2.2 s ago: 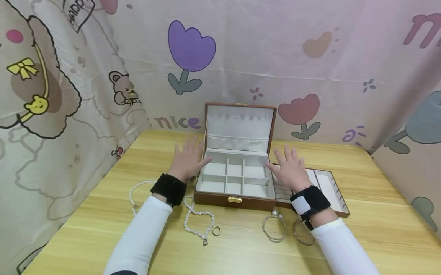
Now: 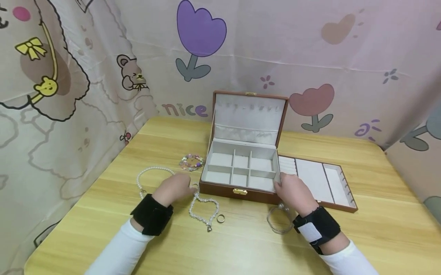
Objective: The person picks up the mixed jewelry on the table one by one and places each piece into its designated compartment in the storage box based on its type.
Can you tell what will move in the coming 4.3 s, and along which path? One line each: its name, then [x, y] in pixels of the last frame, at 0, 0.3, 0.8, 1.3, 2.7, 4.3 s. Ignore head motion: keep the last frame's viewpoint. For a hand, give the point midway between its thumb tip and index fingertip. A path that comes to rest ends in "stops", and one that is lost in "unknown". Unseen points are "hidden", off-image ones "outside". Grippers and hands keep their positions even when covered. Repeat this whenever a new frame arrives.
white pearl necklace with pendant: [204, 208] [204, 210] [202, 207] [196, 191] [227, 153] [240, 123]
left hand: [188, 192] [191, 203] [184, 204] [185, 174] [229, 132] [238, 102]
right hand: [275, 183] [274, 175] stops

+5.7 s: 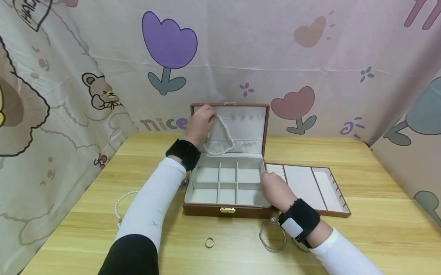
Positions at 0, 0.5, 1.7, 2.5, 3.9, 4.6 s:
colorful bead necklace: [185, 181] [185, 181] [185, 181] [176, 181] [165, 173] [160, 168]
left hand: [211, 115] [212, 117] [193, 149] [163, 178] [164, 159] [161, 149]

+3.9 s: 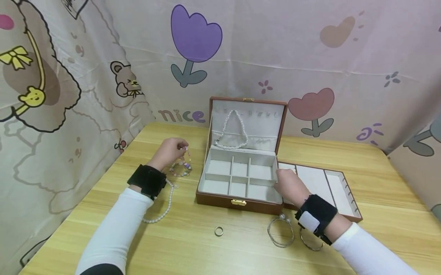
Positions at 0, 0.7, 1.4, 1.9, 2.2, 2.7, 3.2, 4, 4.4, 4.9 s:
colorful bead necklace: [181, 162] [178, 157] [185, 149] [199, 145] [203, 144] [222, 139] [233, 142] [252, 130] stops
left hand: [181, 149] [180, 138] [190, 127] [207, 121] [214, 120] [229, 117] [245, 122] [259, 111] [258, 109] [254, 105]

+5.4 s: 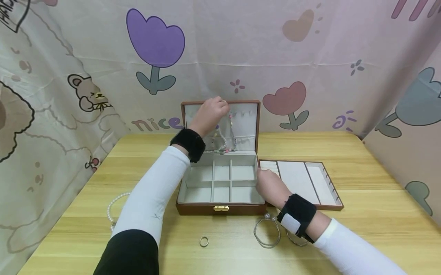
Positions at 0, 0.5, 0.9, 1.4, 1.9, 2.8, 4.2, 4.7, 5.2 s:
round white pearl necklace: [120, 209] [120, 209] [120, 209] [120, 209] [120, 209] [120, 209] [120, 209] [103, 226] [98, 224]
left hand: [222, 111] [220, 111] [220, 114] [221, 112] [212, 129] [188, 169] [119, 198] [118, 192] [129, 180]

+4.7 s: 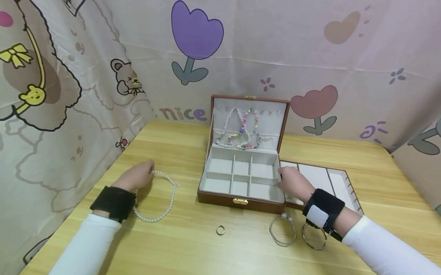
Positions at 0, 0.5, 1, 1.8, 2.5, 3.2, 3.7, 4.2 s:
round white pearl necklace: [154, 196] [157, 192] [155, 187] [173, 166] [204, 152] [241, 146] [256, 144] [262, 140]
left hand: [146, 174] [158, 163] [165, 159] [179, 145] [207, 128] unknown

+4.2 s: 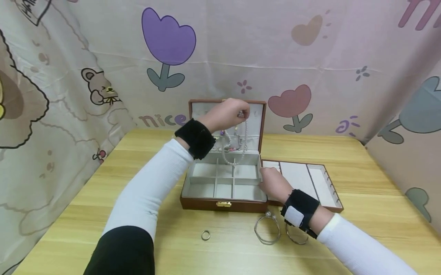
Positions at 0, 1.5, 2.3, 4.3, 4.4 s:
round white pearl necklace: [234, 142] [243, 132] [244, 134] [241, 132] [241, 132]
left hand: [242, 119] [247, 110] [239, 113] [188, 174] [187, 174]
right hand: [257, 181] [258, 180] [258, 179] [276, 216] [276, 222]

